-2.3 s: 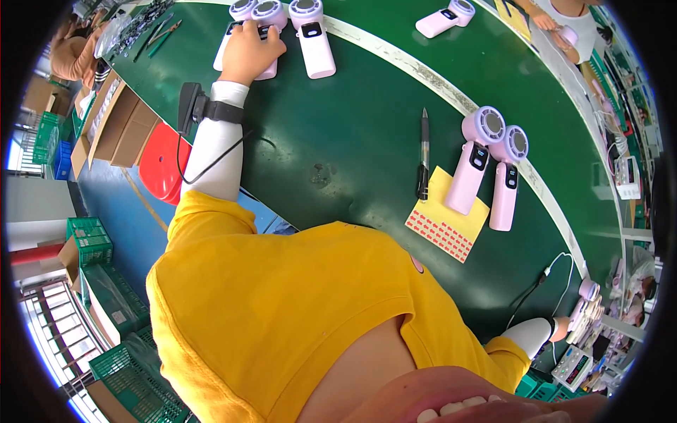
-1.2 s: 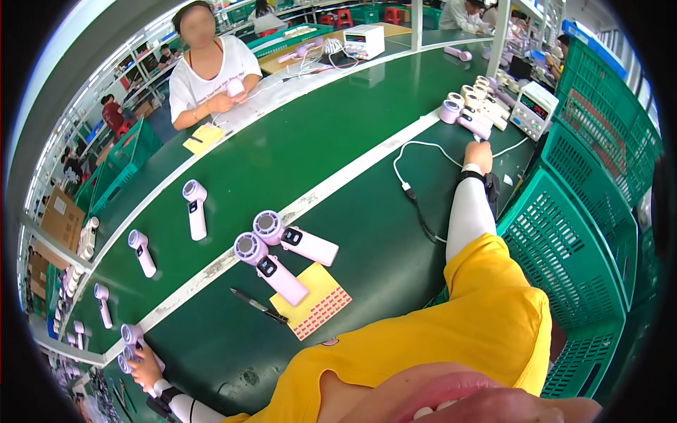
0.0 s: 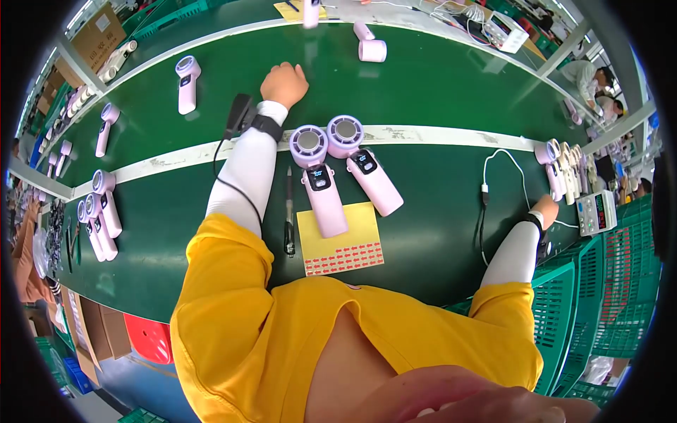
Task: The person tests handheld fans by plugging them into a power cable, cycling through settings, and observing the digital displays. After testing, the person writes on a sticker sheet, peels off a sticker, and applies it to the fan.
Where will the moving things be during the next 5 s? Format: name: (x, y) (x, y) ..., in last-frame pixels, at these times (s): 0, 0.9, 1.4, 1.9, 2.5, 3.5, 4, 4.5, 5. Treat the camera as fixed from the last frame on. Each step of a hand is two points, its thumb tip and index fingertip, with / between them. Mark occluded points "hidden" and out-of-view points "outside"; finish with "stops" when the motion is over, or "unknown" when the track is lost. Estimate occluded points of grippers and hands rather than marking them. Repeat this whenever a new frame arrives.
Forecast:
lilac handheld fan: hidden (197, 15) (176, 38) (333, 86) (434, 128) (414, 131) (369, 120) (371, 127) (358, 128)
white charging cable: (495, 152) (496, 148) (497, 149) (515, 109) (466, 212) (477, 210) (509, 208) (515, 215) (517, 222)
left hand: (296, 67)/(284, 73) (204, 24)/(210, 9) (165, 45)/outside (383, 145)/(401, 73) (428, 180)/(451, 126) (426, 175)/(442, 103) (407, 183)/(423, 88) (411, 184)/(427, 94) (400, 188)/(411, 95)
right hand: (546, 200)/(545, 202) (551, 204)/(549, 205) (550, 205)/(549, 206) (582, 75)/(544, 50) (576, 95)/(505, 33) (537, 70)/(513, 38) (551, 87)/(502, 28) (561, 102)/(505, 26) (553, 105)/(501, 28)

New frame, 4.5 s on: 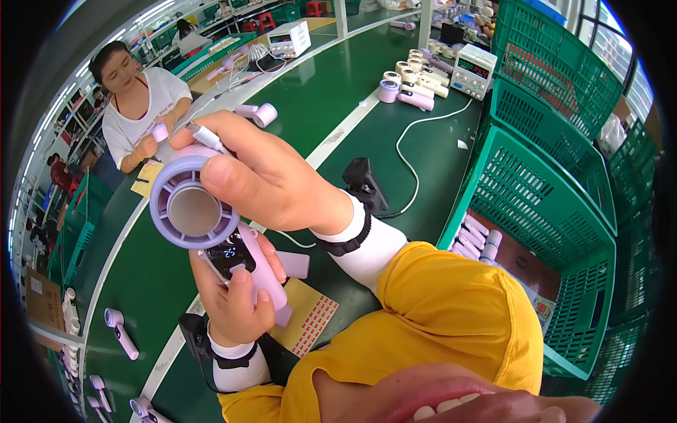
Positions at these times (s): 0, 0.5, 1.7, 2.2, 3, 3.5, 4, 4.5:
lilac handheld fan: (224, 249) (223, 253) (216, 251) (237, 226) (236, 227) (233, 237) (225, 254) (208, 262)
white charging cable: (294, 241) (306, 239) (257, 252) (278, 269) (280, 274) (274, 280) (262, 281) (286, 254)
left hand: (250, 275)/(214, 212) (248, 282)/(209, 221) (252, 276)/(217, 217) (256, 262)/(224, 203) (255, 258)/(224, 199) (253, 264)/(221, 209) (255, 276)/(236, 246) (232, 304)/(175, 250)
right hand: (207, 175)/(178, 146) (206, 185)/(178, 150) (205, 171)/(182, 147) (243, 106)/(198, 114) (241, 107)/(191, 119) (246, 119)/(190, 121) (201, 165)/(175, 150) (183, 219)/(169, 162)

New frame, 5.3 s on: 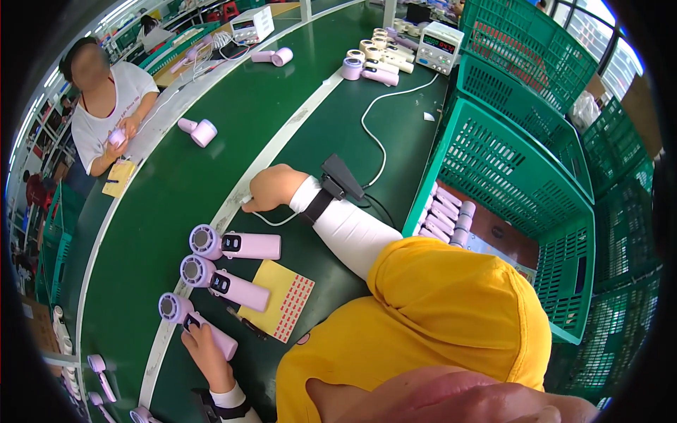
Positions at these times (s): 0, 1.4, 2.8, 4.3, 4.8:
lilac handheld fan: (196, 324) (208, 307) stops
lilac handheld fan: (235, 244) (195, 224) (135, 394) (172, 310) (185, 283)
white charging cable: (270, 222) hidden (146, 242) (190, 319) (246, 307)
left hand: (201, 327)/(202, 324) (221, 252)/(207, 245) outside/(136, 375) (162, 363)/(168, 286) (203, 346)/(166, 261)
right hand: (246, 210)/(264, 197) (191, 224)/(189, 222) (159, 232)/(144, 210) (193, 316)/(209, 306) (207, 298)/(231, 281)

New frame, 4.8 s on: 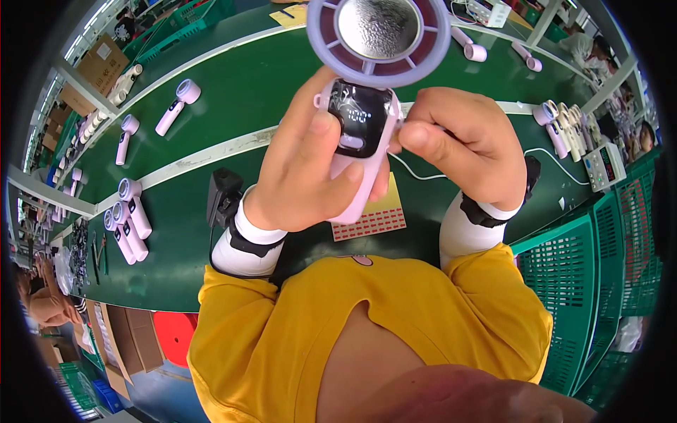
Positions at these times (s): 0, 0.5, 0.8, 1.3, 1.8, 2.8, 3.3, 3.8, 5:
lilac handheld fan: (305, 158) (305, 158) (305, 158) (305, 158) (305, 158) (285, 124) (389, 114) (371, 144) (293, 134)
lilac handheld fan: (362, 111) (344, 94) (309, 92) (119, 243) (283, 61) (339, 53) stops
white charging cable: (413, 172) (400, 163) (406, 159) (432, 148) (420, 86) (406, 54) (416, 165) (429, 162) (347, 150)
left hand: (345, 163)/(371, 80) (353, 141)/(336, 52) (286, 113)/(285, 50) (151, 214)/(135, 152) (286, 75)/(280, 62) (291, 159)/(285, 151) (390, 179)/(357, 137) (362, 188)/(359, 118) (275, 157)/(314, 121)
right hand: (401, 133)/(414, 145) (380, 111)/(392, 133) (410, 109)/(411, 118) (423, 83)/(428, 93) (417, 101)/(429, 100) (421, 81)/(419, 74) (460, 33)/(417, 29) (466, 80)/(429, 26) (346, 125)/(351, 131)

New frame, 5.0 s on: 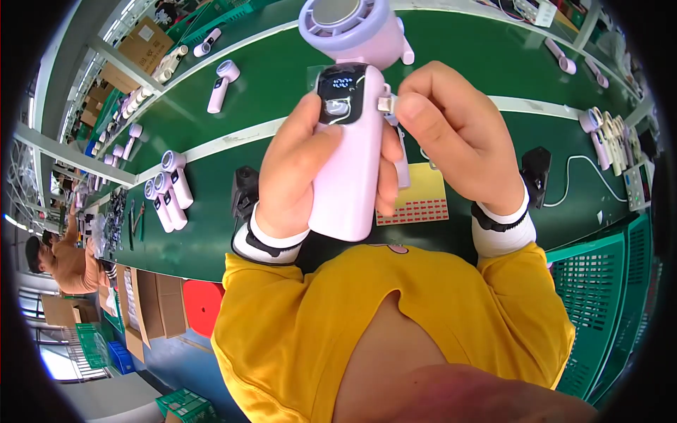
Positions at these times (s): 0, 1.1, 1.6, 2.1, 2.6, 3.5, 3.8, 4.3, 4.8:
lilac handheld fan: (349, 111) (347, 90) (186, 132) (277, 33) (351, 47) (370, 50) (370, 50) (370, 50) hidden
lilac handheld fan: (401, 164) (401, 164) (401, 164) (401, 164) (401, 164) (408, 103) (422, 135) (417, 129) (445, 167)
white charging cable: (400, 132) (412, 148) (434, 147) (452, 115) (453, 125) (442, 130) (451, 165) (442, 154) (466, 183)
left hand: (329, 133)/(368, 103) (346, 129)/(335, 78) (173, 188)/(207, 92) (303, 62)/(294, 46) (353, 47)/(335, 43) (411, 147)/(395, 139) (417, 173)/(393, 145) (418, 173)/(384, 135) (431, 185)/(414, 130)
right hand: (401, 107)/(404, 115) (390, 100)/(401, 107) (423, 89)/(428, 89) (435, 123)/(439, 112) (472, 116)/(474, 106) (508, 32)/(486, 24) (503, 37)/(445, 29) (482, 27)/(437, 34) (471, 44)/(433, 33)

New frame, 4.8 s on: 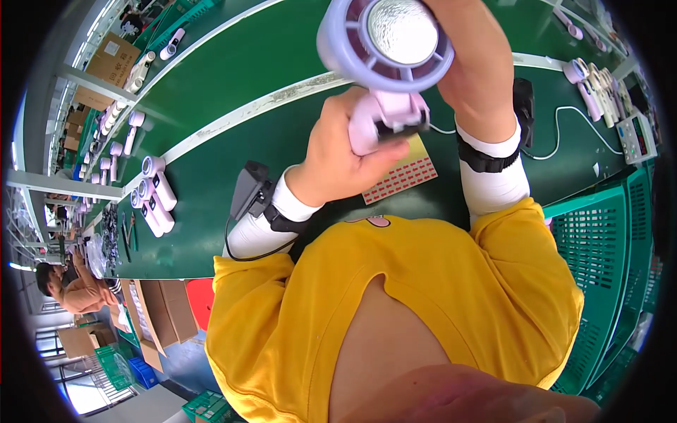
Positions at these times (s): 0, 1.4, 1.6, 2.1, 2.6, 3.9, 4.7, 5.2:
lilac handheld fan: (388, 95) (373, 104) (372, 102) (370, 102) (371, 98) (369, 97) (366, 98) (363, 68)
white charging cable: (440, 130) (427, 125) (426, 124) (424, 124) (424, 125) (422, 124) (429, 138) (414, 122)
left hand: (405, 141)/(377, 85) (379, 147)/(380, 86) (377, 150)/(375, 85) (377, 149)/(374, 85) (380, 153)/(380, 99) (379, 147)/(380, 91) (384, 132)/(359, 92) (380, 107)/(384, 103)
right hand: outside outside outside outside outside outside outside/(350, 8) outside

